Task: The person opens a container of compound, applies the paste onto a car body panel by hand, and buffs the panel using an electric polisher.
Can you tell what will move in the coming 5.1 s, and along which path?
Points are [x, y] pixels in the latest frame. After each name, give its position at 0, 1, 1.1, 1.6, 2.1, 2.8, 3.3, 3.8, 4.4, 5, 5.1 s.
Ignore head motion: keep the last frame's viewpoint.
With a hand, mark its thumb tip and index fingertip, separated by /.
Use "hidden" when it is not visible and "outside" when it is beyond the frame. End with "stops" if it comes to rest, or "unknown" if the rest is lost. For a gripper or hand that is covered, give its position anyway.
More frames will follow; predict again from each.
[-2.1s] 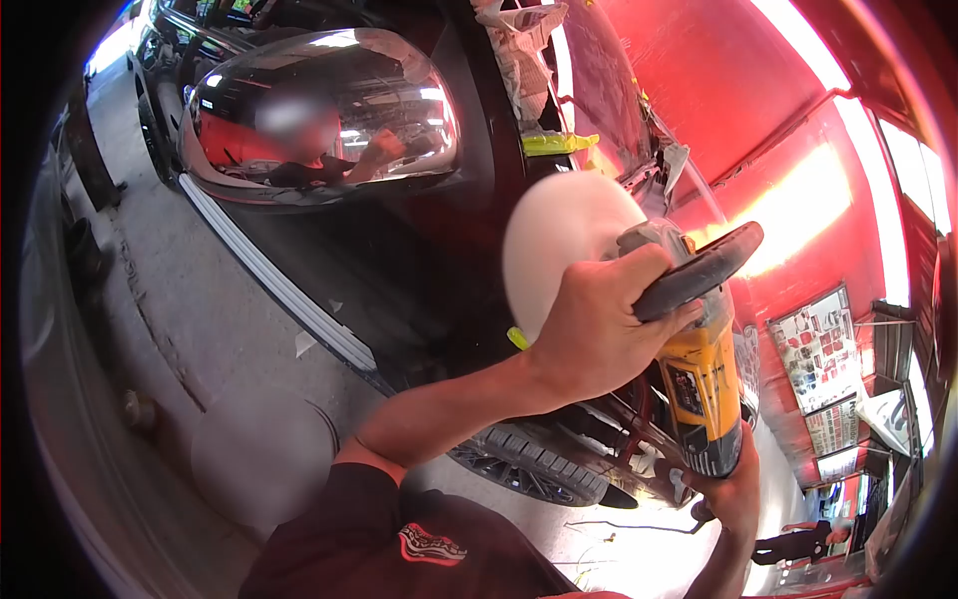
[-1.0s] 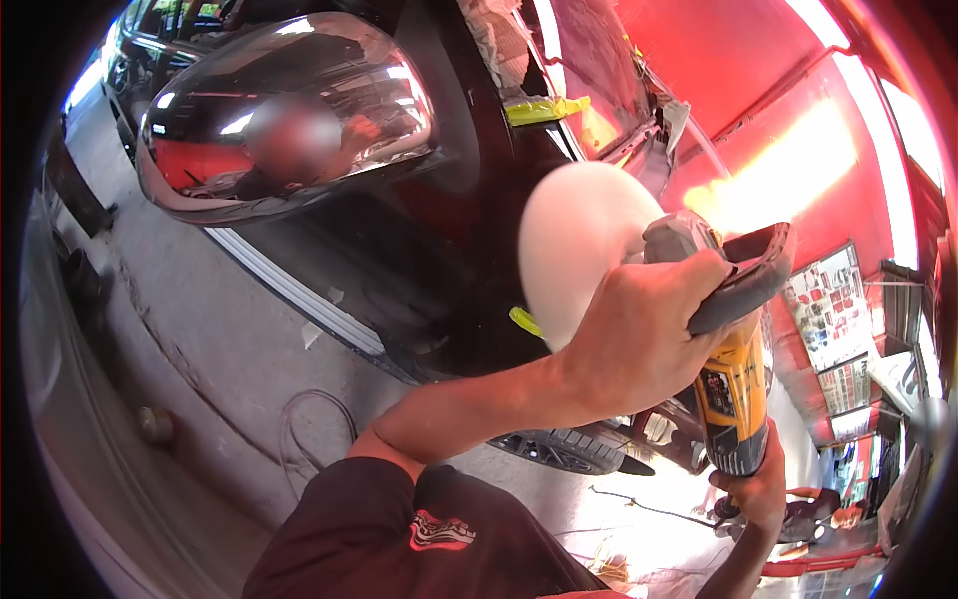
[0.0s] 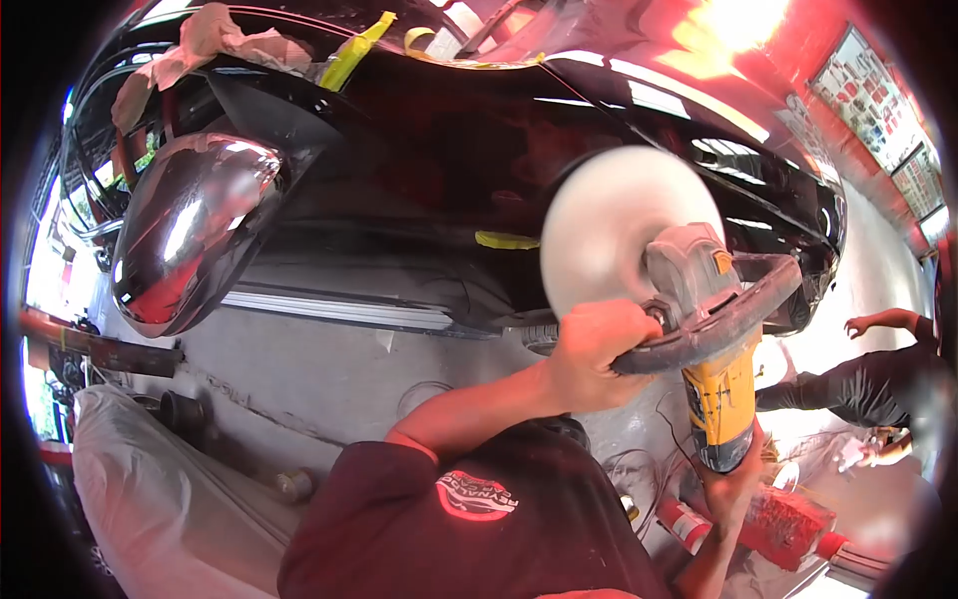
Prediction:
yellow electric polisher with white pad: [704, 311] [668, 99] [646, 84] [706, 115] [582, 70] [536, 7] [529, 5] outside outside [569, 14] [574, 12]
left hand: [660, 358]/[656, 340] [656, 53]/[608, 47] [614, 35]/[568, 31] [704, 67]/[657, 59] [496, 9]/[444, 30] outside outside outside outside outside outside
right hand: [701, 455]/[747, 407] [812, 373]/[821, 276] [807, 355]/[810, 253] [830, 389]/[843, 289] [786, 316]/[787, 205] [783, 243]/[752, 127] [790, 248]/[761, 129] [805, 217]/[772, 119] [820, 204]/[778, 101] [848, 273]/[801, 135] [846, 268]/[798, 135]

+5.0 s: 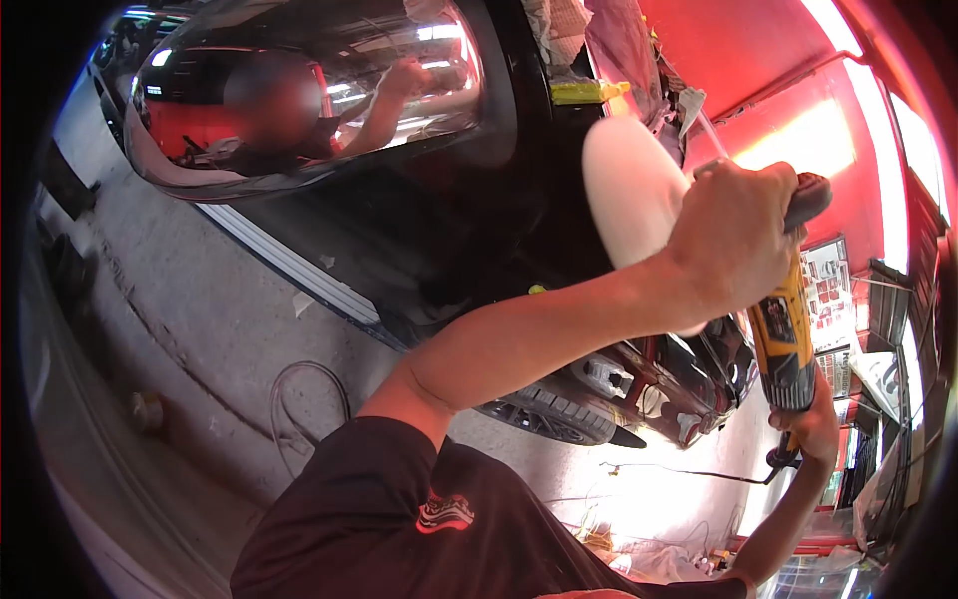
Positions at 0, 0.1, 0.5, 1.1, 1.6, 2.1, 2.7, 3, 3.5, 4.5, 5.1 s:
yellow electric polisher with white pad: [751, 247] [754, 249] [748, 263] [713, 376] [642, 373] [680, 434] [611, 418] [610, 428] [669, 464] [569, 453] [637, 482]
left hand: [796, 231]/[771, 210] [794, 231]/[772, 208] [789, 234]/[767, 211] [721, 402]/[719, 390] [637, 408]/[623, 391] [687, 450]/[692, 436] [627, 438]/[623, 435] [627, 448]/[625, 443] [680, 470]/[690, 459] [578, 466]/[589, 465] [651, 490]/[659, 481]
right hand: [779, 428]/[784, 353] [780, 426]/[784, 353] [759, 426]/[774, 357] [687, 500]/[722, 461] [608, 480]/[655, 445] [602, 518]/[640, 503] [561, 512]/[601, 487] [554, 514]/[593, 489] [598, 522]/[626, 514] [497, 511]/[530, 501] [560, 527]/[582, 523]

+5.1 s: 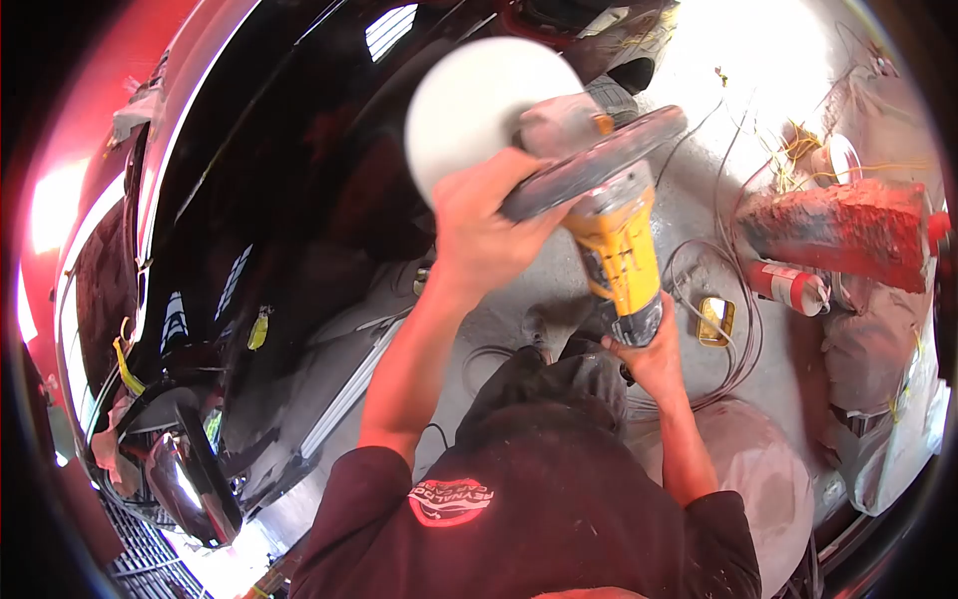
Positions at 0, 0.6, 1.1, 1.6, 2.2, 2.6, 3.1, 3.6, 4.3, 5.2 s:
yellow electric polisher with white pad: [591, 177] [444, 339] [425, 344] [445, 314] [510, 220] [423, 346] [533, 282] [558, 266] [574, 251] [579, 247]
left hand: [573, 199]/[548, 178] [396, 384]/[377, 385] [376, 388]/[353, 387] [389, 361]/[368, 363] [468, 251]/[432, 230] [385, 398]/[364, 405] [512, 315]/[496, 309] [551, 288]/[543, 274] [573, 269]/[571, 258] [591, 260]/[588, 249]
right hand: [607, 340]/[645, 288] [500, 430]/[533, 384] [501, 436]/[530, 385] [530, 417]/[560, 358] [567, 370]/[608, 318] [514, 428]/[539, 371] [545, 397]/[578, 351] [544, 379]/[571, 343] [551, 362]/[577, 328] [554, 363]/[577, 330]

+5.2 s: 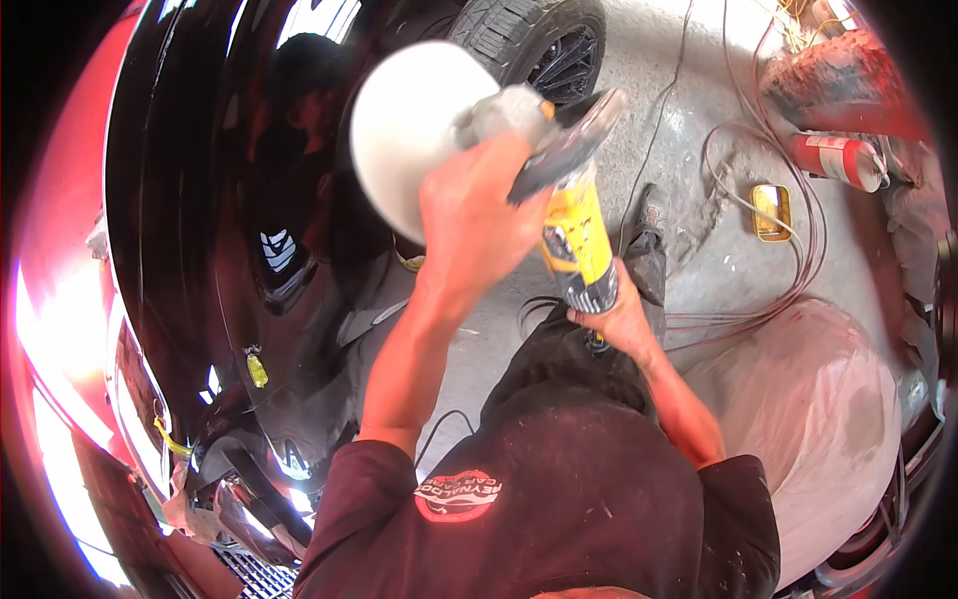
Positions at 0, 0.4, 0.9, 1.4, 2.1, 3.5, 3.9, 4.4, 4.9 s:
yellow electric polisher with white pad: [542, 165] [515, 215] [600, 6] [572, 29] [515, 74] outside outside hidden hidden
left hand: [540, 178]/[524, 165] [505, 249]/[487, 243] outside [567, 13]/outside [447, 118]/[403, 97] unknown
right hand: [569, 314]/[590, 266] [560, 348]/[578, 297] [621, 198]/[643, 152] [615, 228]/[644, 177] [638, 270]/[667, 185] [722, 120]/[735, 52] [747, 129]/[752, 58] outside unknown

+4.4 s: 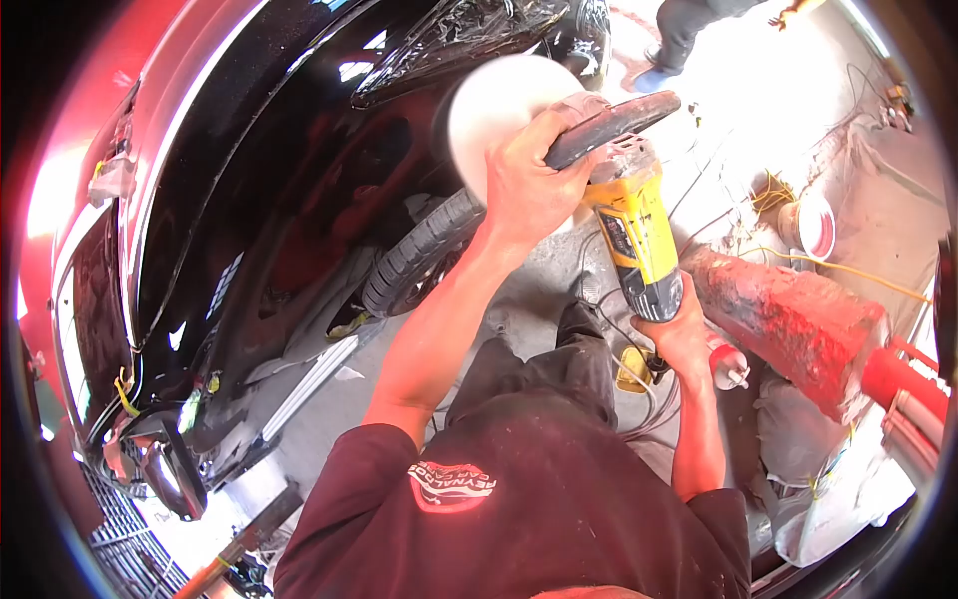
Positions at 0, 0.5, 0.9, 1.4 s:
yellow electric polisher with white pad: [606, 162] [602, 156] [582, 157] [401, 303]
left hand: [588, 158]/[579, 123] [602, 162]/[587, 146] [573, 165]/[547, 144] [355, 353]/[329, 359]
right hand: [637, 318]/[664, 273] [661, 308]/[680, 257] [636, 309]/[662, 263] [514, 390]/[533, 331]

